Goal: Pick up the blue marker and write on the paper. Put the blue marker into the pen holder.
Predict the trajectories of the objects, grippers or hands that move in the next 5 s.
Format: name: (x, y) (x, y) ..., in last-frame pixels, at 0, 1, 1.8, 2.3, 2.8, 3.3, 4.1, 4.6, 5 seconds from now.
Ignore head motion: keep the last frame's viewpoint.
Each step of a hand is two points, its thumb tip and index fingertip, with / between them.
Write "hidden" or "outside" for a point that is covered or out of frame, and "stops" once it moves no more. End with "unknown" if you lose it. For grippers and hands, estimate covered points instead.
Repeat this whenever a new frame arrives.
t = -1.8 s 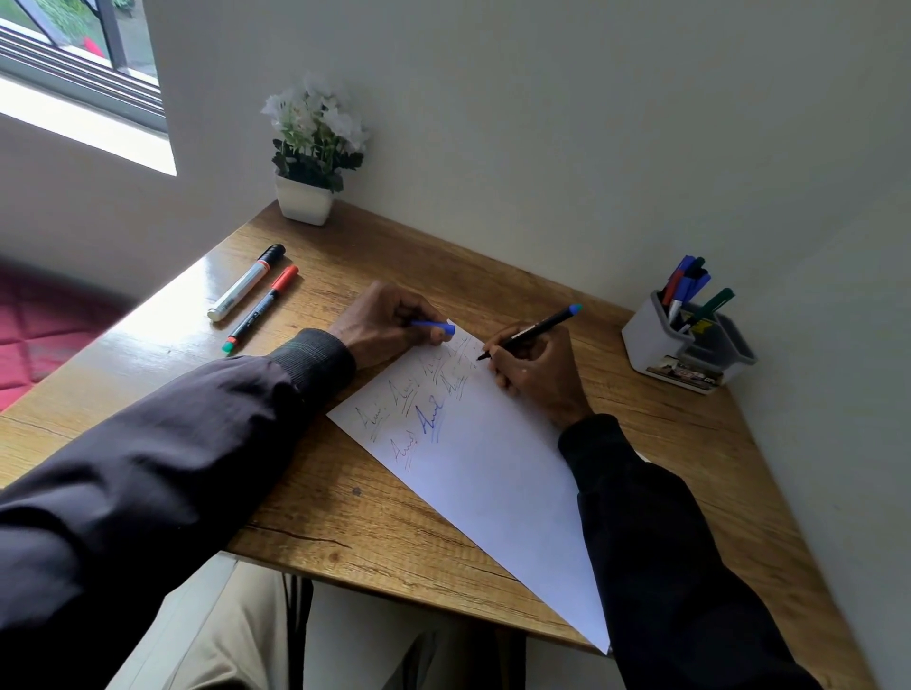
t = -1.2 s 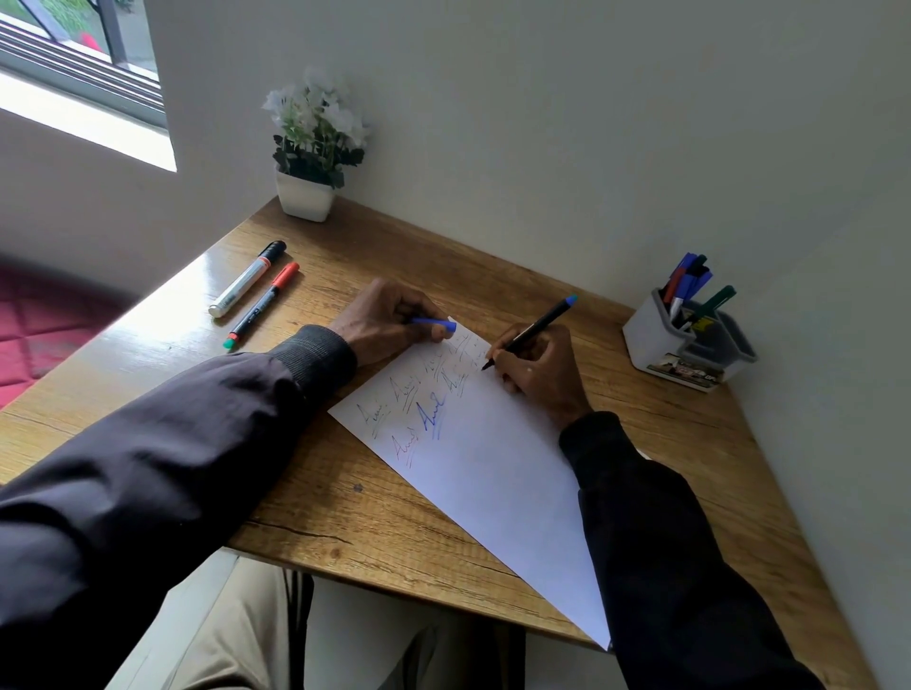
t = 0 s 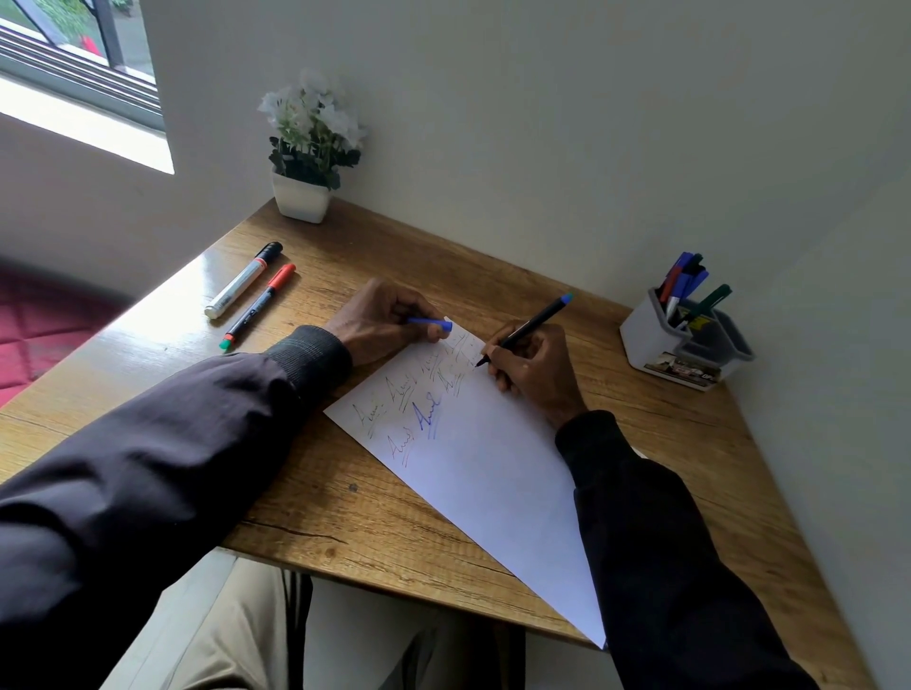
blue marker: (527, 329) (530, 329) (534, 321) (526, 323) (494, 325) (481, 306) (652, 276) (759, 277) (716, 288)
left hand: (441, 331)/(441, 323) (442, 330)/(442, 324) (440, 326)/(442, 319) (442, 325)/(445, 320) (447, 329)/(452, 323) (454, 316)/(458, 303) (462, 350)/(463, 335) (460, 343)/(462, 333) (461, 341)/(460, 333)
right hand: (491, 347)/(495, 354) (490, 340)/(490, 341) (501, 321)/(493, 318) (503, 316)/(502, 320) (476, 326)/(473, 319) (508, 306)/(506, 298) (639, 284)/(645, 278) (743, 281)/(750, 283) (691, 307)/(699, 306)

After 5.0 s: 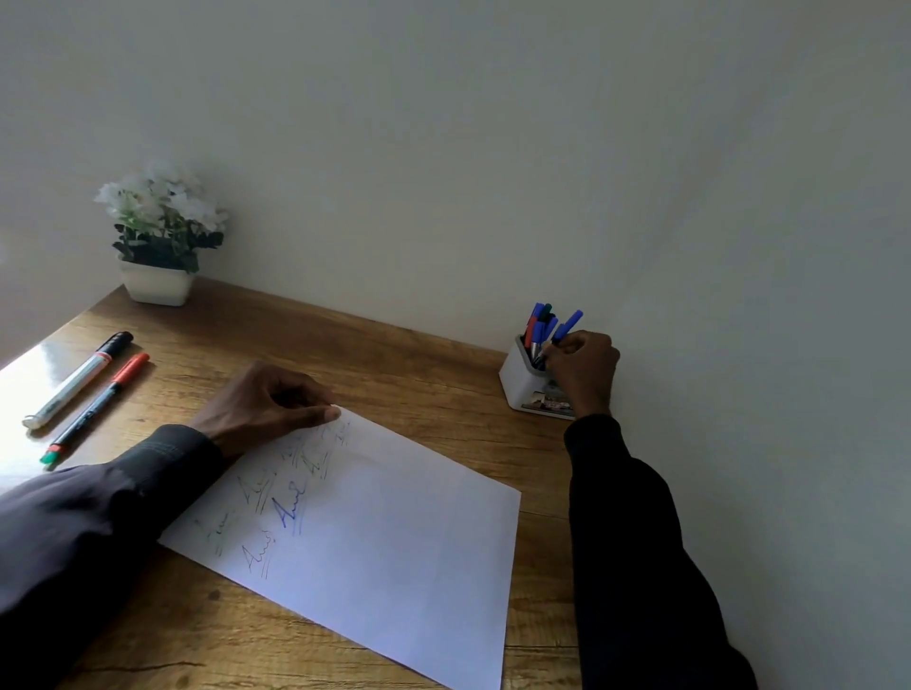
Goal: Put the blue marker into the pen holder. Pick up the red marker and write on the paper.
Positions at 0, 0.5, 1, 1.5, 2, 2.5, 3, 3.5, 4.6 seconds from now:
blue marker: (561, 333) (548, 337) (537, 337) stops
red marker with green end: (95, 410) (95, 410) (95, 410) (95, 410) (95, 410) (66, 403) (181, 385) (340, 394) (362, 444)
left hand: (337, 411)/(337, 403) (335, 414)/(336, 401) (334, 410)/(335, 404) (319, 387)/(313, 387) (201, 433)/(204, 421) (61, 452)/(77, 437) (68, 432)/(82, 418) (275, 412)/(278, 379) (311, 429)/(320, 423)
right hand: (547, 350)/(554, 348) (540, 349)/(553, 350) (541, 351)/(544, 353) (451, 375)/(453, 376) (300, 401)/(302, 396) (146, 411)/(98, 389) (226, 386)/(216, 378) (352, 379)/(353, 380) (384, 413)/(338, 417)

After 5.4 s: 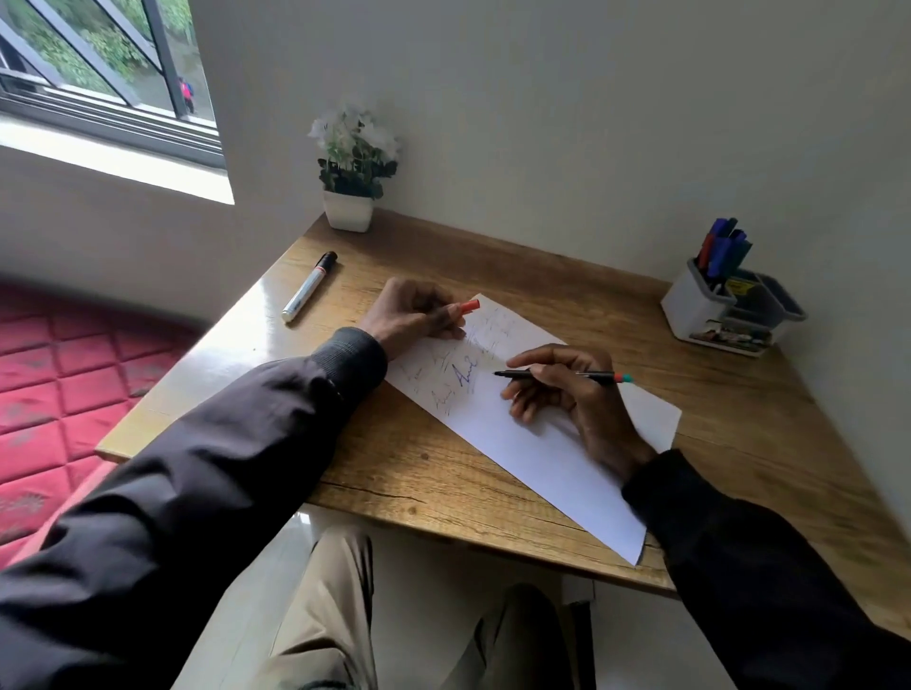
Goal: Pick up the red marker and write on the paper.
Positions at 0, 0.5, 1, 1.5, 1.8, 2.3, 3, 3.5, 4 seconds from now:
red marker with green end: (562, 376) (520, 373) (513, 379) (514, 373) (514, 378) (517, 377) (521, 372) (525, 368) (528, 365)
right hand: (532, 367)/(510, 364) (486, 396)/(483, 400) (486, 408)/(482, 411) (487, 404)/(486, 410) (487, 405)/(485, 409) (490, 403)/(488, 410) (491, 392)/(489, 399) (497, 388)/(493, 396) (499, 389)/(499, 401)

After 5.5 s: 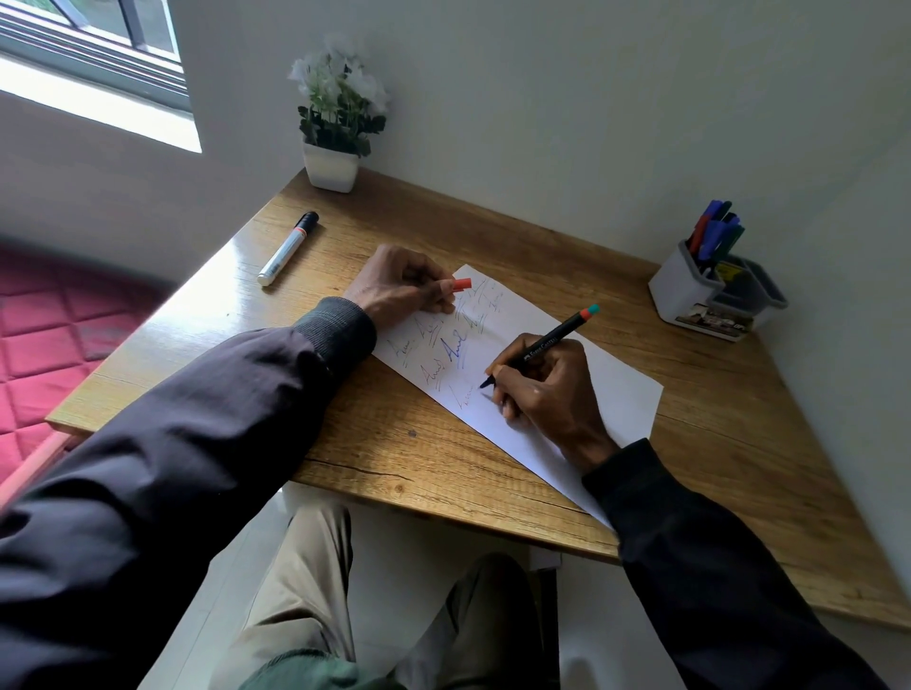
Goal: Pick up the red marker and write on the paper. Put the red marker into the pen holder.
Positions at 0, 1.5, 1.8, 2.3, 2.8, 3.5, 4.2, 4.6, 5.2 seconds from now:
red marker with green end: (541, 344) (557, 344) (584, 336) (574, 324) (533, 318) (542, 301) (739, 228) (771, 222) (725, 239)
left hand: (451, 288)/(450, 289) (452, 286)/(449, 287) (469, 300)/(471, 293) (473, 309)/(476, 300) (474, 313)/(477, 304) (510, 288)/(506, 276) (517, 277)/(510, 272) stops
right hand: (497, 363)/(496, 376) (509, 346)/(501, 348) (546, 317)/(537, 313) (544, 311)/(539, 312) (545, 307)/(527, 309) (555, 306)/(552, 309) (724, 245)/(725, 244) (746, 234)/(753, 237) (715, 254)/(721, 258)

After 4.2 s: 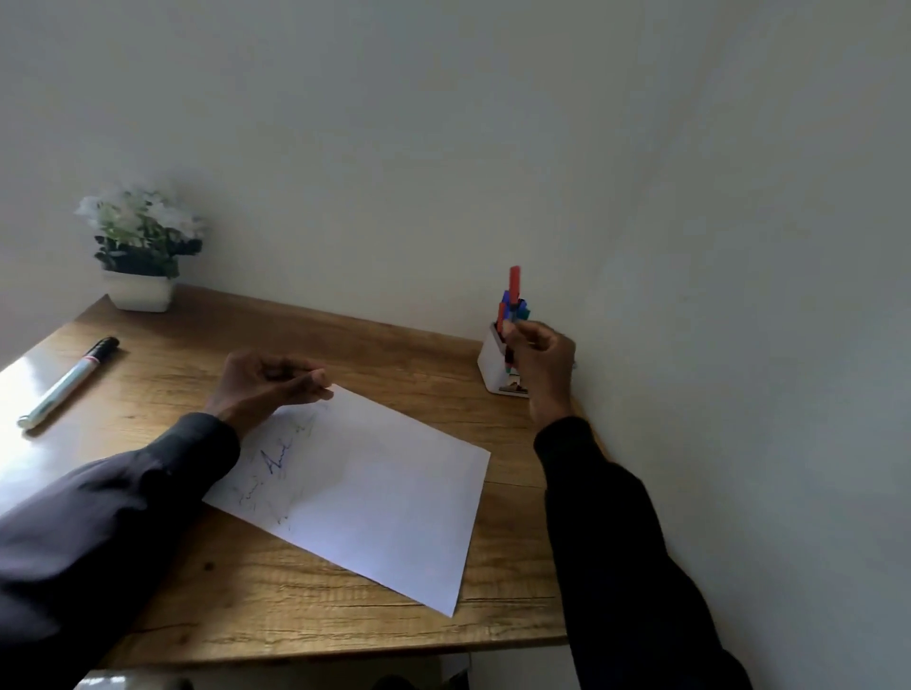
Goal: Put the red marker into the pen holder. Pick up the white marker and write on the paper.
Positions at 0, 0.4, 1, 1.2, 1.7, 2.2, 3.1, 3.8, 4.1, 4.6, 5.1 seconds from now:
red marker with green end: (512, 313) (541, 305) (516, 320) stops
white marker: (68, 384) (68, 384) (68, 384) (68, 384) (68, 384) (68, 384) (68, 384) (245, 338) (281, 353) (325, 381) (351, 347)
left hand: (327, 378)/(325, 373) (326, 373)/(325, 369) (327, 376)/(324, 371) (327, 376)/(324, 370) (324, 375)/(322, 372) (246, 384)/(246, 389) (23, 453)/(30, 438) (123, 420)/(124, 399) (238, 393)/(242, 361) (261, 405)/(273, 391) (287, 374)/(294, 364)
right hand: (506, 327)/(509, 326) (527, 315)/(534, 317) (512, 332)/(518, 335) (509, 337)/(516, 341) (504, 340)/(504, 339) (370, 388)/(373, 388) (147, 387)/(51, 360) (244, 338)/(238, 324) (294, 347)/(287, 344) (303, 374)/(270, 391) (333, 340)/(310, 349)

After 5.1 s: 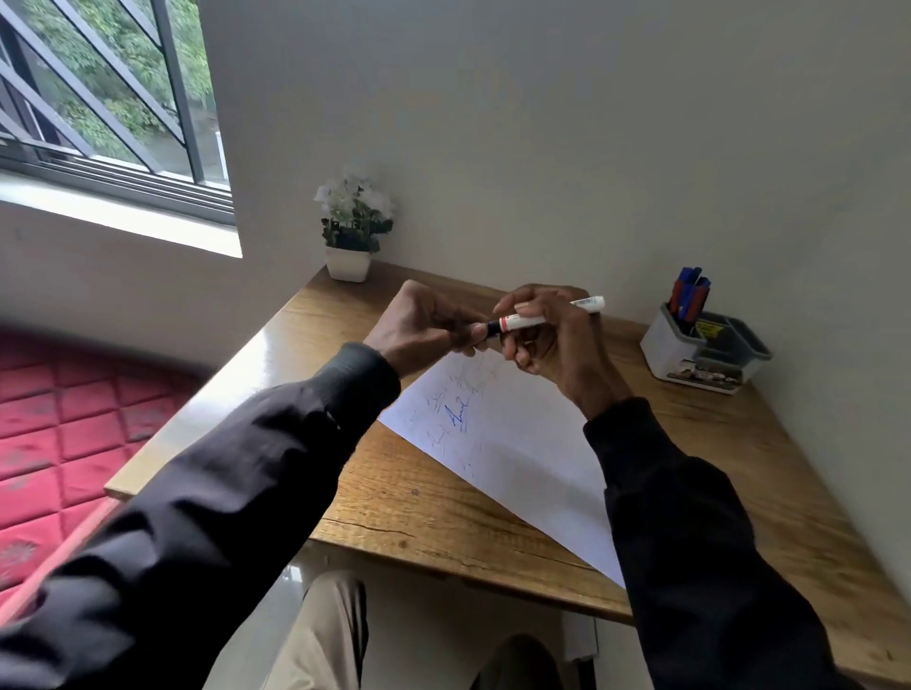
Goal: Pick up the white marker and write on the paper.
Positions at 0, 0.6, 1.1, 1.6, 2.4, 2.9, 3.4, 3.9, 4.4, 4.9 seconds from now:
white marker: (537, 317) (539, 364) (535, 399) (528, 389) (535, 391) (537, 385) (535, 382) (546, 387) (552, 392) (565, 381)
left hand: (478, 339)/(483, 330) (453, 348)/(450, 348) stops
right hand: (520, 309)/(501, 316) (502, 377)/(502, 384) (500, 419)/(502, 421) (493, 404)/(498, 408) (502, 408)/(507, 416) (504, 397)/(511, 406) (501, 388)/(506, 400) (512, 396)/(517, 408) (516, 400)/(521, 413) (531, 383)/(528, 389)

